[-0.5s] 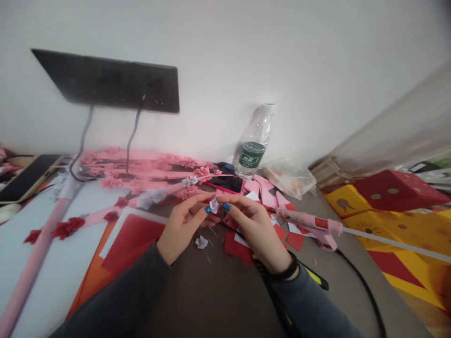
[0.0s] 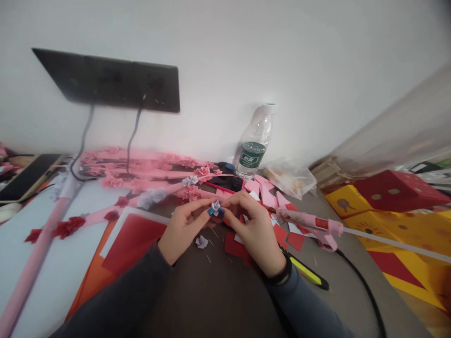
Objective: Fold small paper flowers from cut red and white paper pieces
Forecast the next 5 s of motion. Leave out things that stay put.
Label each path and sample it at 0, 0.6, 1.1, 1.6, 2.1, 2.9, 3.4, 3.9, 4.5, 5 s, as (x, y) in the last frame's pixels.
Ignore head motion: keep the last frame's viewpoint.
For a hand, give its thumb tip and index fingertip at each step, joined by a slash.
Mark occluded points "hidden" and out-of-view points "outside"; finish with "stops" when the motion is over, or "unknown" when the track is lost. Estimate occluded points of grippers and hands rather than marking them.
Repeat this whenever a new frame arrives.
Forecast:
small white paper flower: (216, 207) (214, 211) (219, 207) (215, 210) (213, 210) (214, 219) (215, 212) (213, 212) (216, 217) (216, 216)
left hand: (218, 211)/(221, 202) (215, 208)/(220, 205) (216, 208)/(221, 202) (212, 210)/(222, 204) (209, 208)/(217, 202) (219, 216)/(219, 226) (215, 207)/(219, 205) (216, 208)/(218, 205) (220, 219)/(223, 210) (221, 217)/(223, 209)
right hand: (223, 208)/(222, 213) (221, 210)/(221, 215) (223, 205)/(224, 209) (224, 210)/(221, 215) (221, 212)/(218, 213) (221, 217)/(218, 227) (227, 208)/(222, 208) (222, 211)/(221, 213) (220, 210)/(226, 211) (225, 206)/(229, 210)

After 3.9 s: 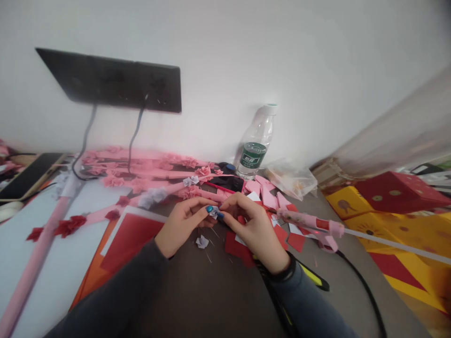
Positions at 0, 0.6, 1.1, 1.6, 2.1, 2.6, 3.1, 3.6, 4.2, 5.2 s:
small white paper flower: (214, 212) (217, 217) (217, 216) (217, 216) (221, 223) (216, 214) (215, 215) (218, 219) (216, 213) (221, 222)
left hand: (217, 207)/(219, 205) (221, 219)/(224, 210) (222, 216)/(224, 209) (219, 219)/(220, 213) (220, 224)/(223, 219) (218, 215)/(221, 208) (216, 216)/(218, 208) (218, 220)/(219, 213) (220, 214)/(221, 207) (221, 222)/(221, 218)

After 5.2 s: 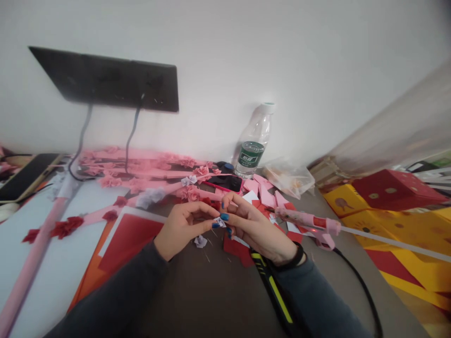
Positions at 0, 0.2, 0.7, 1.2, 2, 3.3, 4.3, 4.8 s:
small white paper flower: (219, 222) (213, 210) (216, 207) (214, 212) hidden (209, 225) stops
white paper square: (123, 211) (123, 211) (123, 211) (123, 211) (123, 211) (123, 211) (122, 251) (126, 272)
red paper square: (130, 240) (130, 240) (130, 240) (130, 240) (130, 240) (126, 266) (73, 246) (47, 274)
left hand: (218, 222)/(219, 217) (216, 212)/(215, 204) (216, 212)/(217, 201) (213, 208)/(218, 205) (212, 215)/(216, 208) (144, 257)/(153, 224) (45, 269)/(65, 236) (61, 284)/(31, 252)
right hand: (219, 214)/(225, 210) (226, 200)/(226, 204) (223, 207)/(222, 211) (224, 212)/(220, 216) (238, 202)/(229, 197) (226, 233)/(216, 229) (147, 280)/(126, 258) (145, 265)/(156, 273)

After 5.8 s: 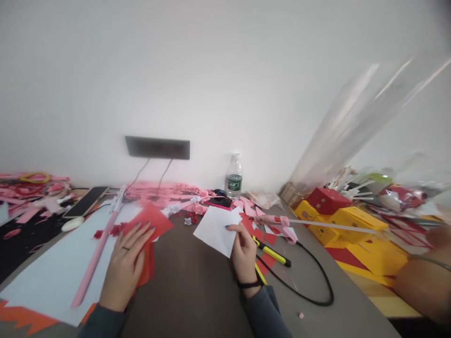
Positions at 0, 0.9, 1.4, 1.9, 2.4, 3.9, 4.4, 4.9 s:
white paper square: (217, 230) (205, 236) (207, 229) (207, 232) (209, 232) (212, 237) (216, 231) (216, 232)
red paper square: (148, 225) (152, 238) stops
left hand: (145, 249)/(156, 233) (215, 236)/(216, 234) (210, 232)/(215, 226) (213, 226)/(219, 228) (210, 227)/(215, 235) (214, 237)/(207, 252) (213, 236)/(216, 245) (211, 236)/(213, 246)
right hand: (235, 231)/(226, 231) (210, 252)/(208, 254) (214, 236)/(216, 241) (213, 226)/(217, 231) (213, 229)/(222, 231) (215, 231)/(217, 236) (221, 222)/(223, 229) (222, 223)/(223, 229)

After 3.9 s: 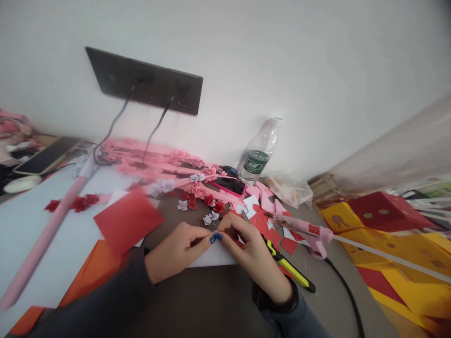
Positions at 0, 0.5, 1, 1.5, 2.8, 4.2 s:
white paper square: (214, 253) (220, 239) (220, 240) (221, 248) (212, 237) (215, 232)
left hand: (214, 238)/(201, 256) (213, 236)/(215, 245) (210, 235)/(210, 247) (214, 241)/(205, 254) (204, 219)/(198, 235) (200, 220)/(197, 236)
right hand: (218, 231)/(219, 238) (228, 219)/(229, 227) (229, 220)/(229, 228) (220, 228)/(223, 234) (223, 233)/(218, 236) (233, 218)/(232, 238)

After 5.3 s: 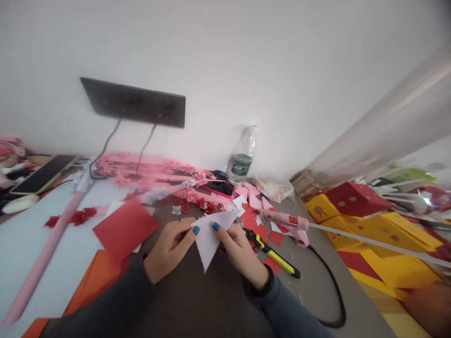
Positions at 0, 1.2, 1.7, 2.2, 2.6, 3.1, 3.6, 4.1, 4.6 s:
white paper square: (211, 235) (192, 245) (168, 212) (206, 227) (212, 249) (210, 249) (209, 243) (215, 245) (227, 228)
left hand: (197, 226)/(194, 243) (191, 215)/(185, 227) (156, 193)/(154, 207) (187, 213)/(183, 229) (204, 242)/(202, 258) (204, 238)/(198, 257) (203, 236)/(188, 253) (205, 239)/(197, 264) (189, 220)/(197, 215)
right hand: (212, 226)/(215, 248) (195, 243)/(205, 269) (209, 231)/(205, 262) (226, 212)/(225, 224) (221, 218)/(222, 231) (204, 231)/(206, 233) (239, 203)/(237, 213) (221, 219)/(226, 237) (239, 203)/(238, 214)

